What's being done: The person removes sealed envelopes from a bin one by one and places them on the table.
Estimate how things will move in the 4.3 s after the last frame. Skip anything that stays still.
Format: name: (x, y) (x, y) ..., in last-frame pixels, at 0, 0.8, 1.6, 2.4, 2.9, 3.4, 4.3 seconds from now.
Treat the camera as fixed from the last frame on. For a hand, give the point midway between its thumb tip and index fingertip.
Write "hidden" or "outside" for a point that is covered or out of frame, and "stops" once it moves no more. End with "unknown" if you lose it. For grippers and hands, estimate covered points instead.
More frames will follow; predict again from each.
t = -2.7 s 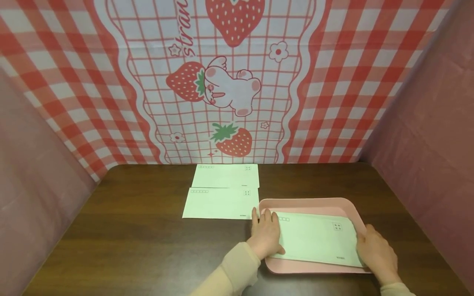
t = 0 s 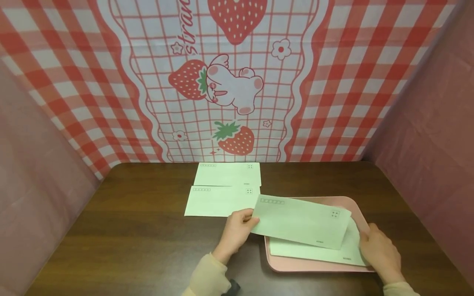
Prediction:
pale green envelope: (301, 221) (255, 218) (211, 234) (220, 235) stops
left hand: (264, 214) (222, 212) (179, 230) (186, 235) (187, 236) (188, 237) (275, 230)

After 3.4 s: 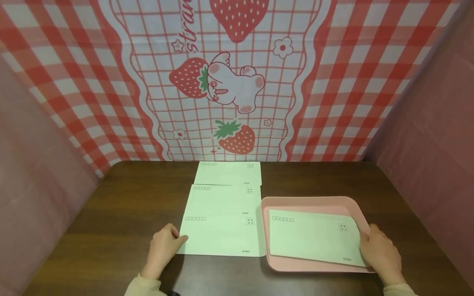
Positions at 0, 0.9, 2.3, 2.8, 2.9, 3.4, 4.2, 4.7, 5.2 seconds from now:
left hand: (188, 236) (276, 229) (291, 221) (285, 213) (285, 214) (292, 223) (294, 228) (291, 233) (282, 225)

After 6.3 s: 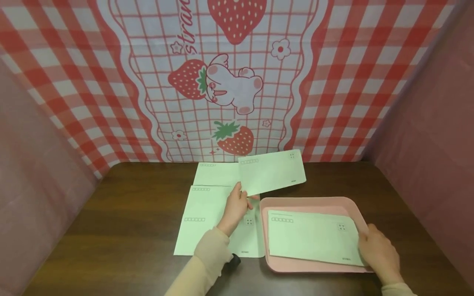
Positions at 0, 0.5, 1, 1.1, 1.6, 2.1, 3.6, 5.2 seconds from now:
pale green envelope: (273, 172) (284, 180) (291, 190) (291, 189) (295, 190) stops
left hand: (250, 185) (255, 187) (263, 195) (263, 195) (265, 197) (265, 192) (287, 232) (284, 212)

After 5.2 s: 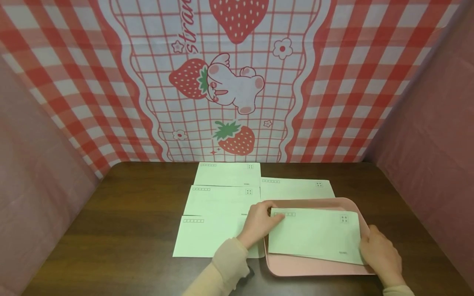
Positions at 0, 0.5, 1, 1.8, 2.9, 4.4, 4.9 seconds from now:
pale green envelope: (315, 235) (316, 229) (319, 229) (296, 227) (204, 181) (159, 174) (160, 175)
left hand: (285, 213) (282, 210) (284, 216) (257, 197) (172, 175) (128, 167) (130, 171)

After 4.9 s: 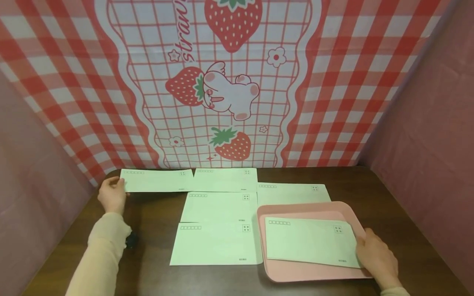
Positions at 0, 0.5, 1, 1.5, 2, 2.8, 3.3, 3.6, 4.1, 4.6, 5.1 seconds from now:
left hand: (126, 177) (127, 183) (132, 184) (140, 181) (160, 186) (286, 221) (285, 235) (286, 234) (286, 230) (285, 232) (284, 236)

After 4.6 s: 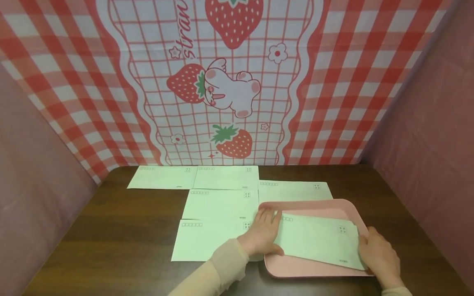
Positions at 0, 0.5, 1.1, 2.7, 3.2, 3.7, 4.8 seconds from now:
pale green envelope: (317, 241) (316, 241) (316, 241) (309, 230) (306, 232) (308, 224) (244, 201)
left hand: (286, 230) (285, 233) (284, 235) (279, 208) (280, 211) (278, 213) (209, 182)

